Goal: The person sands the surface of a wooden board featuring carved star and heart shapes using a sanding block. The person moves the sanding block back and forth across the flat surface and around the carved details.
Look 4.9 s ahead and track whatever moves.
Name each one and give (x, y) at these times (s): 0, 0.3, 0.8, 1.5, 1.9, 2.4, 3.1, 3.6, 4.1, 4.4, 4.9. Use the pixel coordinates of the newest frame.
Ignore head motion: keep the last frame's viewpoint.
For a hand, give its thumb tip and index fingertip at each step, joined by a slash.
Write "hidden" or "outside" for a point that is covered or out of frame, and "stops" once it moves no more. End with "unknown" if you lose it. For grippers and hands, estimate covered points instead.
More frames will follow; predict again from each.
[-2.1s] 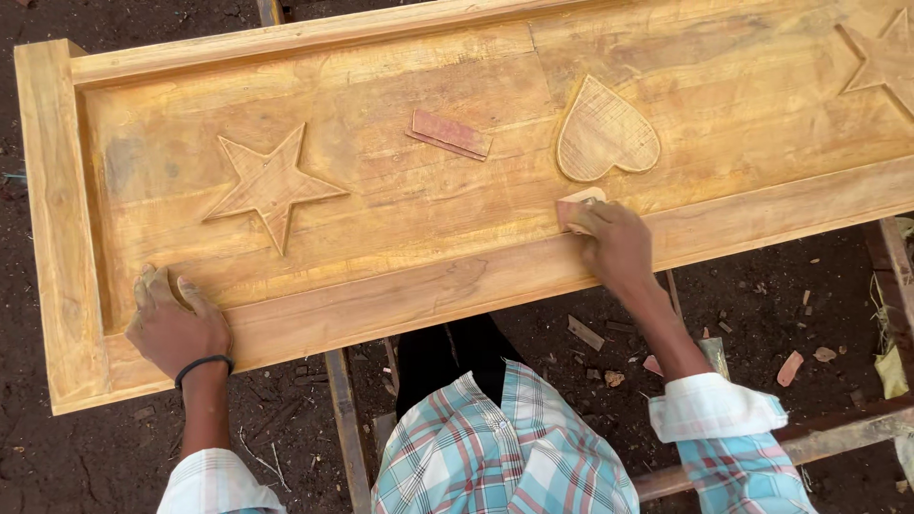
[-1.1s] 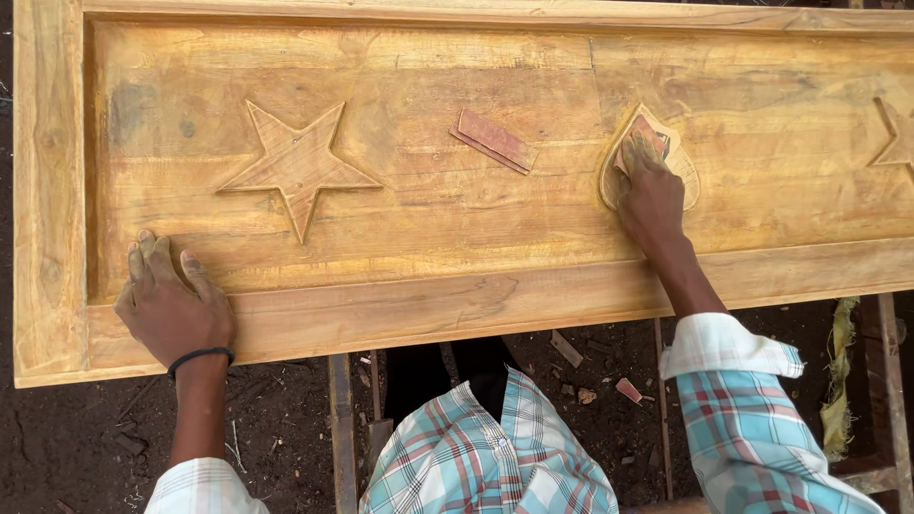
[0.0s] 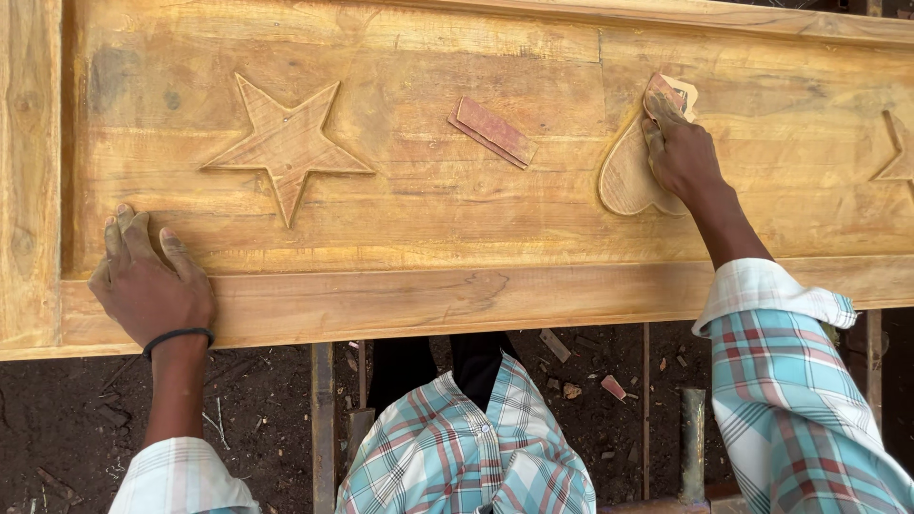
folded reddish sandpaper pad: (670, 99) (696, 170) (641, 87) (679, 96) (663, 171) (668, 181) (674, 136) (668, 132) (667, 143) (666, 150) (665, 161)
left hand: (166, 231)/(144, 216) (148, 231)/(133, 215) (142, 224)/(124, 207) (162, 218)/(140, 201) (158, 219)/(133, 202) (154, 222)/(132, 203) (160, 224)/(140, 208) (168, 221)/(146, 205) (158, 227)/(137, 211) stops
right hand: (649, 132)/(652, 117) (679, 210)/(675, 177) (629, 127)/(627, 95) (636, 123)/(661, 86) (639, 184)/(649, 167) (635, 150)/(671, 126) (647, 94)/(677, 73) (638, 89)/(672, 65) (614, 131)/(648, 97) (634, 96)/(661, 73) (629, 120)/(657, 90)

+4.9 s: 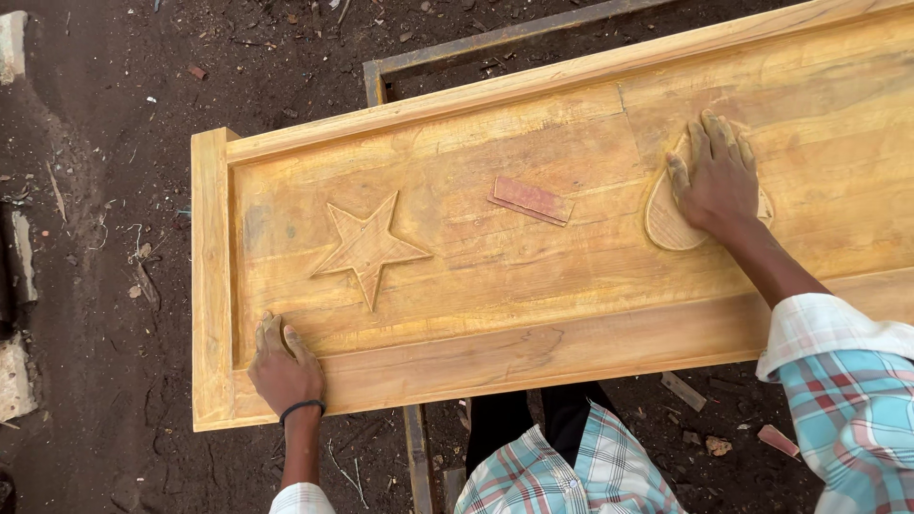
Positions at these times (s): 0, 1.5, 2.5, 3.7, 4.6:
right hand: (674, 153)/(701, 116) (649, 123)/(685, 92) (713, 153)/(722, 122) (702, 148)/(724, 159) (678, 191)/(692, 169)

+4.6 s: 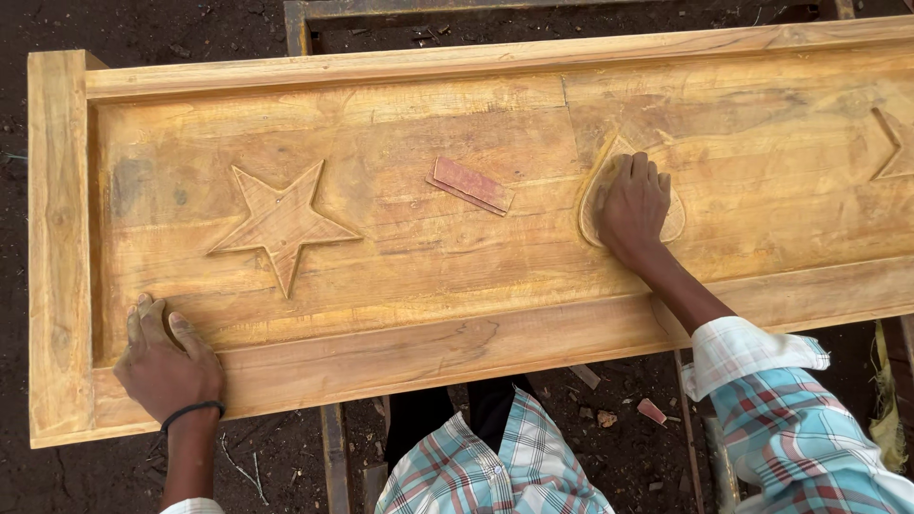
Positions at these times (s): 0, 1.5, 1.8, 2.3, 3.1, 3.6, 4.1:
folded reddish sandpaper pad: hidden hidden hidden (632, 201) (614, 216) (617, 146) (605, 205)
right hand: (604, 190)/(618, 171) (616, 219)/(614, 164) (618, 212)/(598, 157) (580, 182)/(594, 140) (550, 212)/(558, 160) (566, 120)/(586, 83) (544, 194)/(552, 145)

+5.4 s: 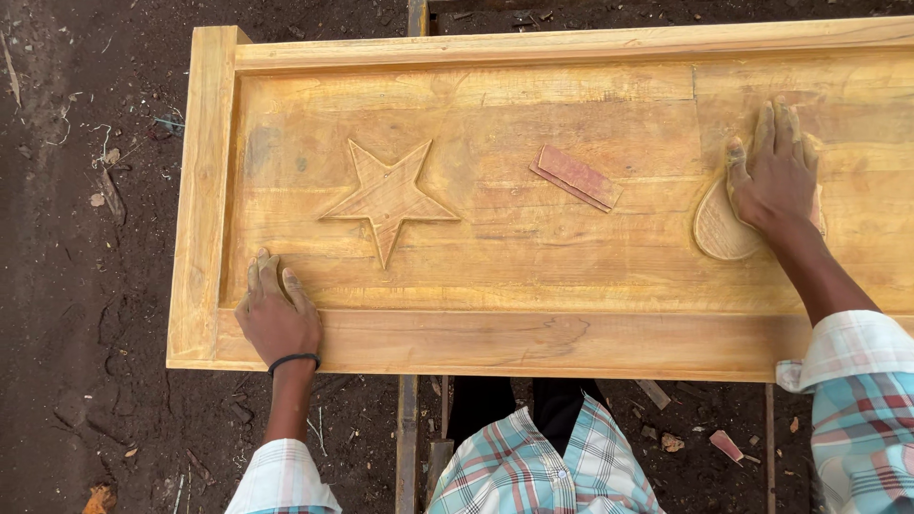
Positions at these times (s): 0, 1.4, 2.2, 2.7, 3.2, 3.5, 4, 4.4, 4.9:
folded reddish sandpaper pad: (787, 183) (757, 147) (785, 143) (800, 193) (709, 191) (747, 196) (763, 136) (786, 204) (788, 168)
left hand: (287, 273)/(275, 259) (283, 268)/(274, 256) (280, 262)/(270, 252) (284, 256)/(274, 250) (286, 263)/(274, 251) (290, 259)/(278, 246) stops
right hand: (729, 143)/(769, 104) (700, 107)/(735, 74) (725, 94)/(775, 71) (724, 155)/(760, 107) (640, 167)/(668, 115) (681, 174)/(702, 124) (708, 93)/(751, 59) (728, 179)/(761, 130) (735, 133)/(776, 97)

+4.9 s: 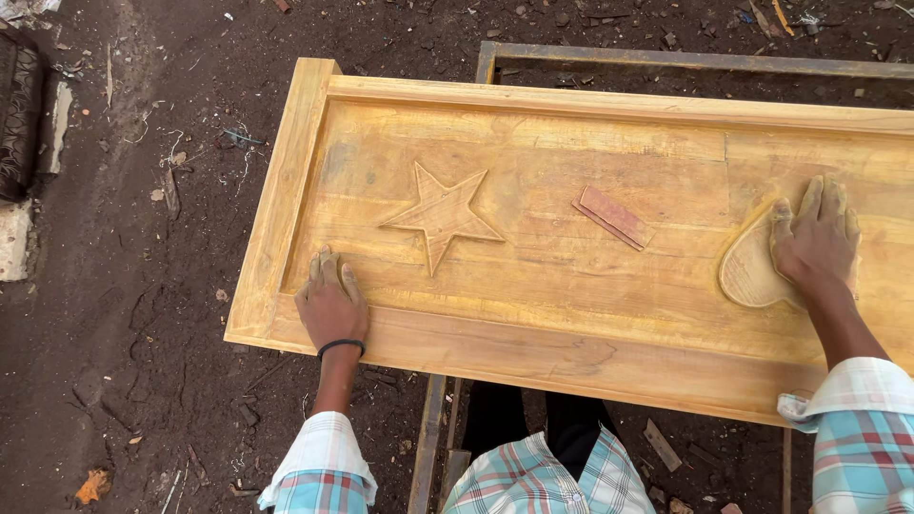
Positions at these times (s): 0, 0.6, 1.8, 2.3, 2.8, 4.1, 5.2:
folded reddish sandpaper pad: (827, 248) (834, 224) (792, 235) (796, 264) (782, 245) (840, 262) (796, 212)
left hand: (345, 269)/(336, 258) (345, 265)/(336, 255) (348, 269)/(339, 258) (350, 265)/(340, 254) (350, 271)/(340, 259) (353, 262)/(342, 249) (356, 252)/(344, 242)
right hand: (776, 209)/(817, 181) (786, 180)/(844, 157) (723, 202)/(749, 165) (732, 233)/(752, 190) (716, 214)/(745, 175) (772, 227)/(806, 184) (732, 174)/(775, 141)

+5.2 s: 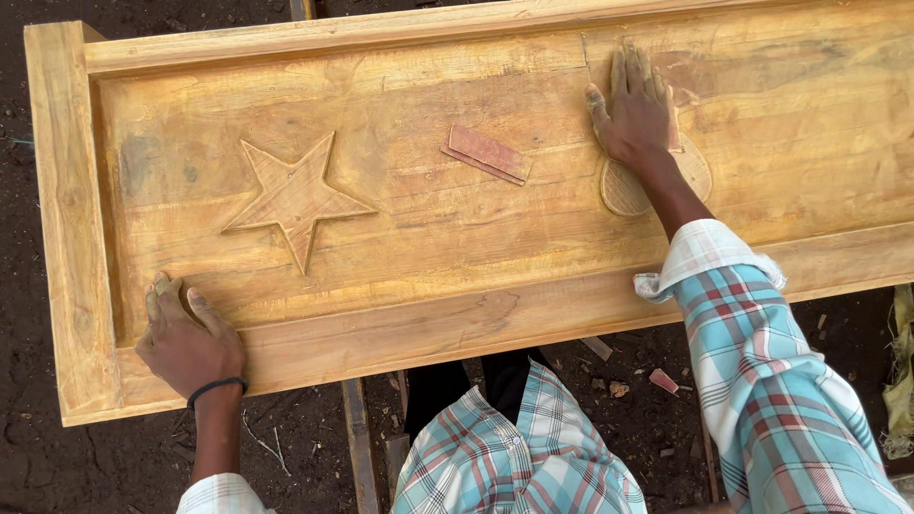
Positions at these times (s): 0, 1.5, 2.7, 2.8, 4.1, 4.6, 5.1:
folded reddish sandpaper pad: (650, 120) (662, 103) (641, 164) (677, 174) (689, 108) (674, 117) (690, 195)
left hand: (193, 288)/(176, 278) (205, 292)/(185, 282) (200, 297)/(186, 286) (203, 296)/(188, 286) (234, 289)/(219, 282) (229, 286)/(212, 276) (219, 282)/(200, 273)
right hand: (586, 93)/(620, 48) (605, 73)/(632, 32) (585, 159)/(591, 106) (610, 177)/(609, 125) (633, 78)/(663, 33) (615, 92)/(656, 51) (625, 188)/(650, 132)

